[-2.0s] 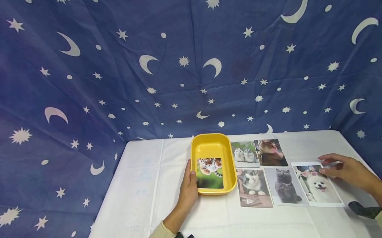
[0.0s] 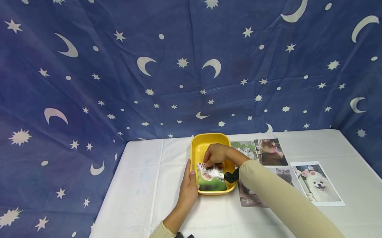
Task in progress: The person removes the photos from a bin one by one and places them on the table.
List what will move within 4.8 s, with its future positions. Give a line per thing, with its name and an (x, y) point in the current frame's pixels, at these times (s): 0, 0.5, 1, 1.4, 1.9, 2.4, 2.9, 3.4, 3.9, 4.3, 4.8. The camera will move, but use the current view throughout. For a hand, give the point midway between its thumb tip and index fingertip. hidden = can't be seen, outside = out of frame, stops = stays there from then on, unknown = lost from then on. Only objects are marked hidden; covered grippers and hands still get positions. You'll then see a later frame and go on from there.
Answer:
tiger cub photo: (211, 177) (212, 176) (211, 176) (212, 175) (218, 168) (252, 159) (286, 149) (302, 148) (300, 148) (298, 149) (297, 151)
right hand: (205, 165) (206, 166) (207, 164) (207, 165) (217, 156) (251, 147) (286, 138) (298, 136) (297, 136) (295, 136) (285, 130)

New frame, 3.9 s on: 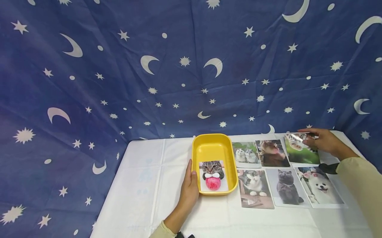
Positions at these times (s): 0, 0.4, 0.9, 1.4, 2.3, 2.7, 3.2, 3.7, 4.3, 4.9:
photo of tabby cat with pink ball: (213, 176) (213, 176) (213, 176) (213, 176) (213, 175) (210, 177) (211, 175) (214, 168) (279, 154) (336, 154)
right hand: (299, 137) (298, 137) (287, 131) (241, 140) (206, 164) (207, 165) (209, 166) (212, 157) (276, 142) (331, 141)

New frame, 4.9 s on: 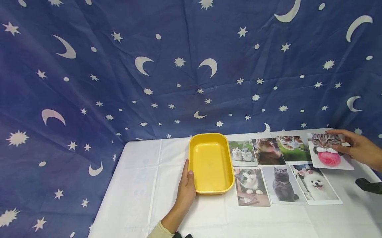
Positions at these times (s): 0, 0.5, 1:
photo of tabby cat with pink ball: (329, 151) (335, 161) (334, 162)
right hand: (325, 139) (330, 149) (330, 149)

